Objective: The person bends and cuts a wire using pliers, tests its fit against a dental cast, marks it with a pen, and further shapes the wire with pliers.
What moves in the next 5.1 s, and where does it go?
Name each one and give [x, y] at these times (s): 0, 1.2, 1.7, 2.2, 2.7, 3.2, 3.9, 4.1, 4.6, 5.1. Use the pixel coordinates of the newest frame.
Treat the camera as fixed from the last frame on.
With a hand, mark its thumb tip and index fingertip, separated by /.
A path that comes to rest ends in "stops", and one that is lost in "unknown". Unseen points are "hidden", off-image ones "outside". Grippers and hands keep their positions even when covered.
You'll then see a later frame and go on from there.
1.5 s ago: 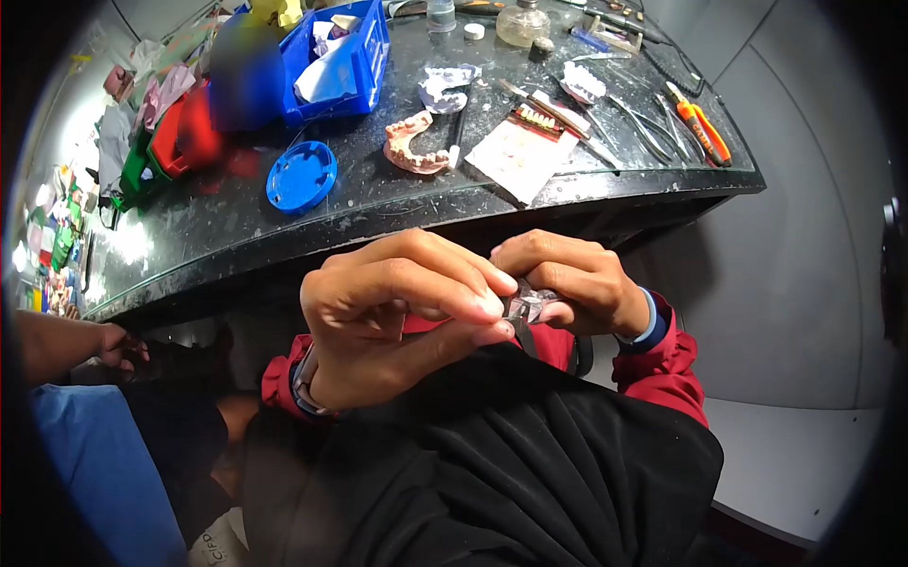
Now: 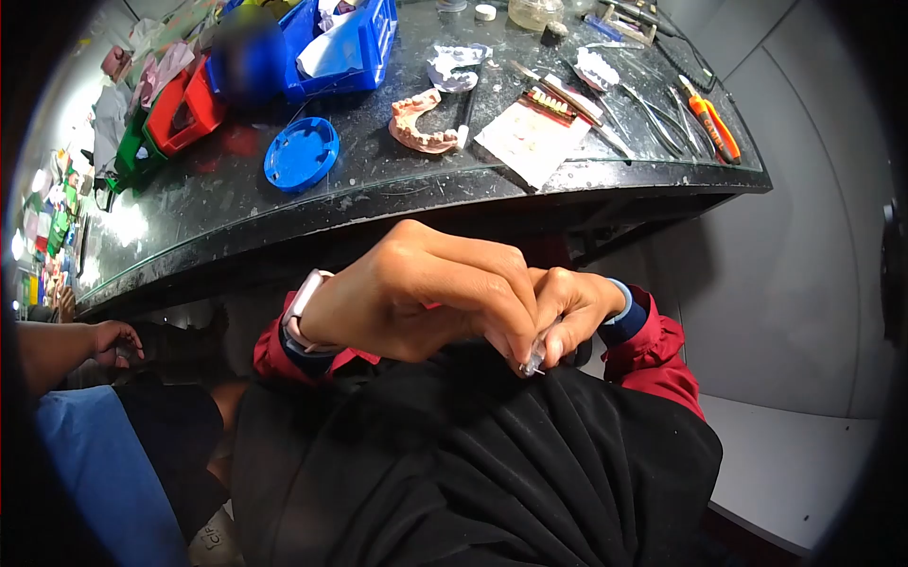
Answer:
thin bent metal wire: [538, 370] [509, 345] [516, 358] [503, 381] [493, 387] [508, 404] [503, 407] [502, 404] [536, 389] [554, 376]
steel pliers: [538, 349] hidden [656, 119] stops
steel pliers: [692, 120] [692, 120] [692, 120] [676, 103] [699, 189] [528, 411] [519, 427] [518, 416] [548, 389] [555, 360]
left hand: [513, 347]/[514, 349] [490, 326]/[503, 314] [497, 354]/[504, 329] [480, 379]/[492, 357] [478, 376]/[483, 363] [489, 364]/[495, 367] [480, 368]/[493, 365] [473, 372]/[484, 365] [516, 361]/[523, 337] [537, 363]/[540, 337]
right hand: [544, 362]/[543, 363] [659, 102]/[671, 105] [667, 95]/[676, 98] [680, 112]/[699, 118] [730, 215]/[693, 202] [519, 395]/[504, 376] [507, 393]/[496, 373] [506, 391]/[495, 371] [515, 377]/[505, 359] [532, 366]/[522, 338]

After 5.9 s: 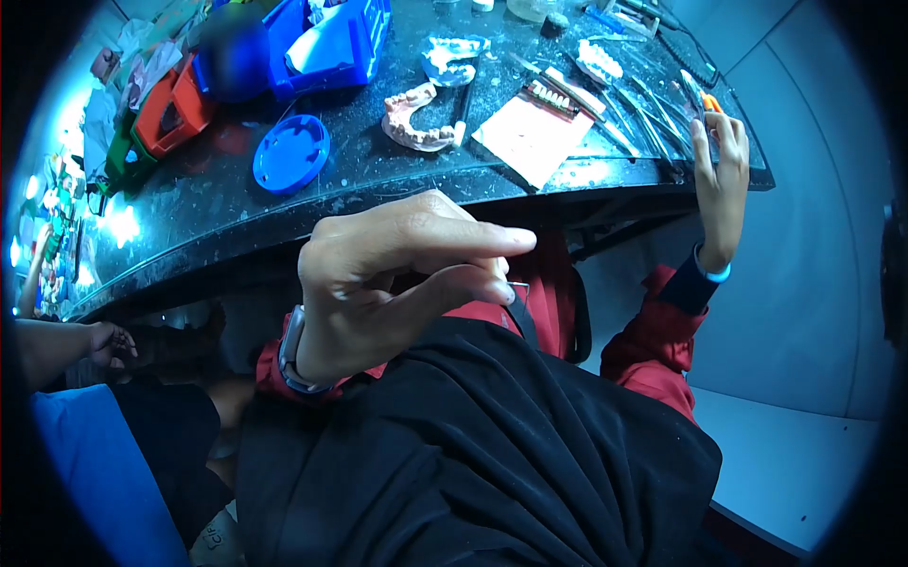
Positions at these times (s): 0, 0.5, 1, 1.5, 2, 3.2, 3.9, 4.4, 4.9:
thin bent metal wire: [518, 285] [530, 272] [520, 217] [500, 204] [477, 209] [481, 201] [477, 221] [486, 242] [490, 249]
pink dental cast: [413, 120] [413, 120] [413, 120] [408, 136] [466, 202] [467, 221] [467, 248] [474, 263] [476, 270]
left hand: [506, 295]/[519, 234] [504, 278]/[516, 164] [436, 148]/[373, 69] [459, 188]/[360, 73] [497, 261]/[447, 178] [493, 274]/[469, 185] [496, 302]/[464, 198] [507, 312]/[474, 217] [510, 324]/[478, 226]
right hand: [697, 124]/[703, 120] [556, 253]/[564, 228] [532, 216]/[542, 206] [505, 201]/[515, 184] [490, 220]/[501, 201] [489, 217]/[506, 188] [493, 228]/[496, 197] [497, 243]/[502, 207] [509, 243]/[502, 213]

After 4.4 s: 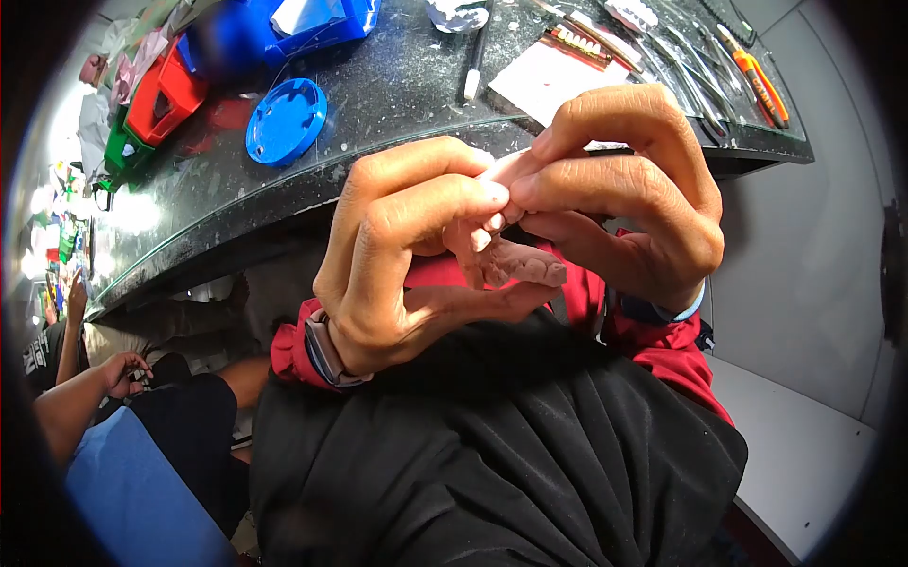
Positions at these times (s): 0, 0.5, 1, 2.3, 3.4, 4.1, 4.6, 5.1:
thin bent metal wire: [509, 215] [515, 223] [515, 213] [546, 280] [547, 286] [545, 280] [538, 252] [526, 250]
pink dental cast: [497, 234] [501, 241] [501, 259] [535, 280] [551, 274] [549, 276] [522, 283] [504, 279]
left hand: [536, 298]/[491, 184] [539, 310]/[497, 196] [533, 348]/[499, 185] [570, 347]/[516, 255] [559, 322]/[528, 277] [563, 340]/[528, 272] [560, 346]/[531, 232] [526, 379]/[509, 222]
right hand: [523, 216]/[529, 171] [538, 214]/[529, 178] [544, 227]/[531, 181] [549, 277]/[572, 235] [518, 265]/[564, 258] [518, 275]/[560, 261] [541, 287]/[553, 220] [540, 269]/[544, 197]

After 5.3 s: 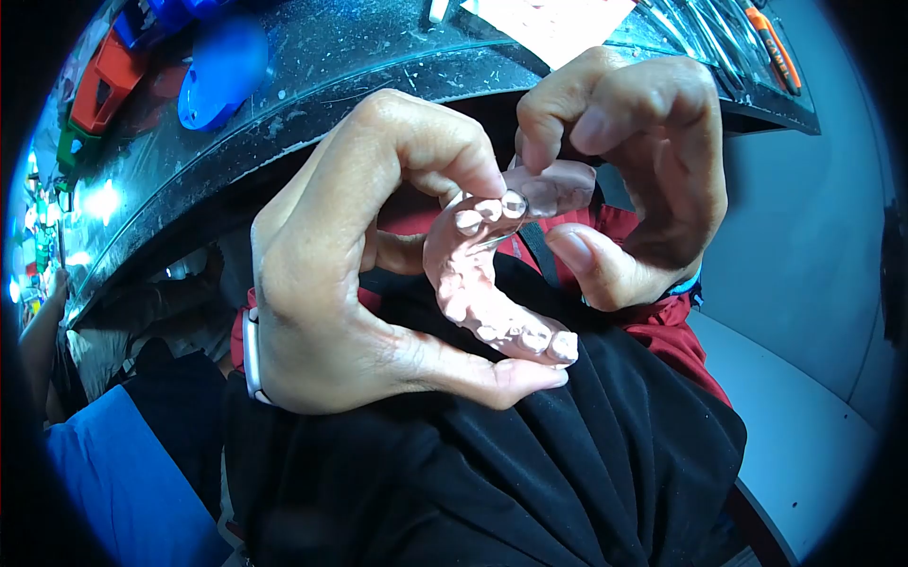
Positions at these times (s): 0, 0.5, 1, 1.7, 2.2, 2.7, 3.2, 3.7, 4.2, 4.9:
thin bent metal wire: [514, 220] [498, 225] [507, 214] [509, 203] [509, 202] [492, 171] [591, 166] [568, 162] [546, 159] hidden
pink dental cast: [480, 269] [471, 270] [477, 262] [475, 249] [474, 247] [471, 210] outside outside stops
left hand: [512, 376]/[491, 175] [506, 388]/[471, 178] [519, 366]/[485, 172] [528, 337]/[496, 166] [527, 328]/[495, 168] [521, 299]/[467, 91] [451, 51]/outside [509, 212]/[548, 187] [445, 193]/[485, 153] [466, 310]/[536, 262]
right hand: [551, 253]/[575, 110] [744, 165]/[782, 128] [689, 185]/[784, 109] [481, 229]/[817, 65] unknown

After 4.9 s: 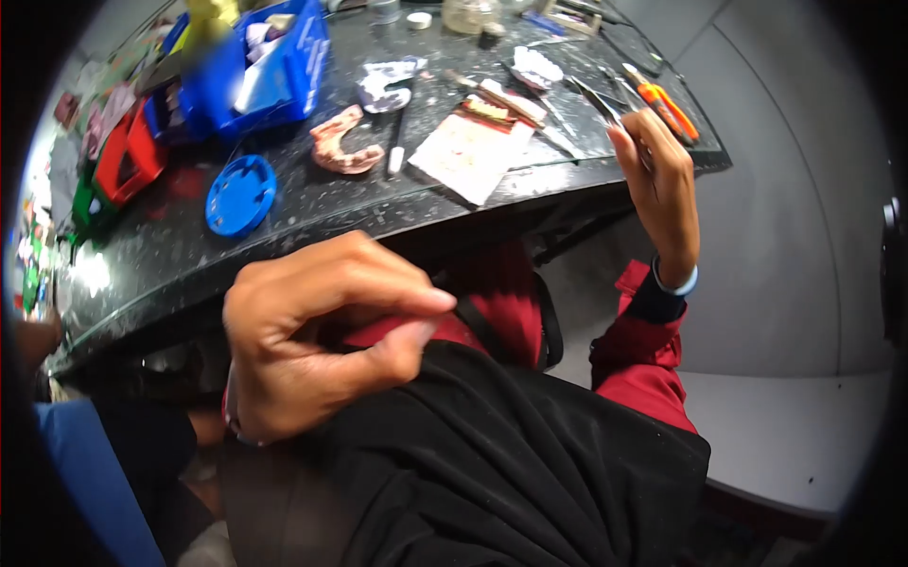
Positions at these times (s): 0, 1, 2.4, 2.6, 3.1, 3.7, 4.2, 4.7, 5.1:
thin bent metal wire: hidden hidden [491, 373] [495, 374] [491, 368] [466, 383] [503, 361] [555, 374] [476, 319]
steel pliers: hidden [638, 71] [529, 329] [529, 332] [525, 330] [498, 347] [563, 345] [626, 358] [635, 102]
left hand: [416, 327]/[435, 296] [415, 324]/[418, 173] [450, 348]/[367, 138] [451, 341]/[343, 143] [436, 343]/[326, 120] [454, 367]/[468, 208] [478, 386]/[242, 102] [564, 390]/[298, 89] [506, 329]/[320, 98]
right hand: [615, 132]/[628, 138] [640, 80]/[640, 91] [561, 339]/[574, 300] [563, 344]/[576, 300] [561, 345]/[573, 295] [537, 327]/[551, 309] [551, 344]/[526, 322] [611, 322]/[572, 305] [626, 112]/[632, 113]

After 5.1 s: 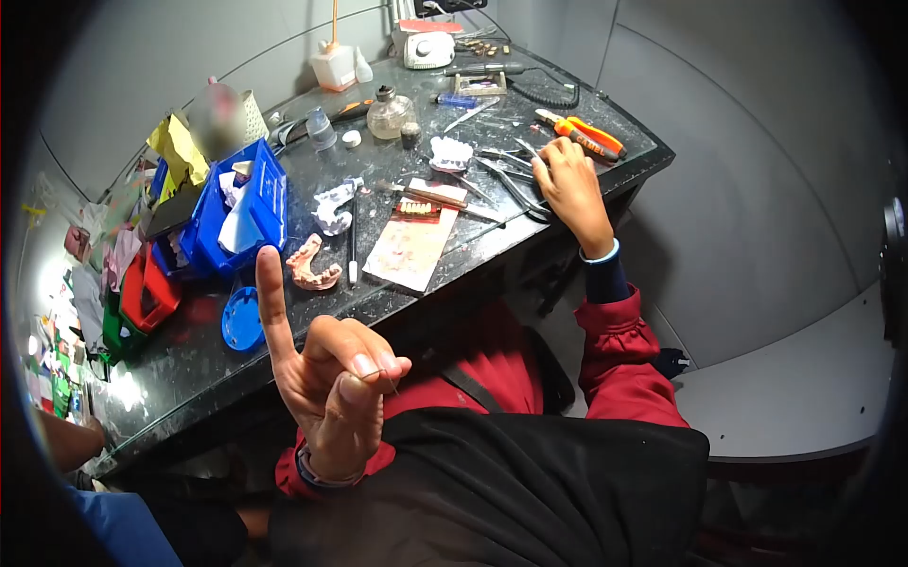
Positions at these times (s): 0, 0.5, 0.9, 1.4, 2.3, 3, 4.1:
orange-handled wire cutters: [583, 135] [579, 125] [495, 335] [454, 370] [481, 378] [508, 343] [583, 136]
left hand: [358, 373]/[267, 260] [326, 368]/[252, 257] [334, 377]/[253, 250] [355, 374]/[287, 262] [431, 384]/[375, 273] [390, 372]/[307, 269] [336, 378]/[242, 275]
right hand: [535, 160]/[544, 158] [579, 130]/[590, 129] [511, 373]/[499, 352] [471, 412]/[432, 376] [471, 418]/[453, 375] [495, 345]/[499, 322] [527, 161]/[543, 155]

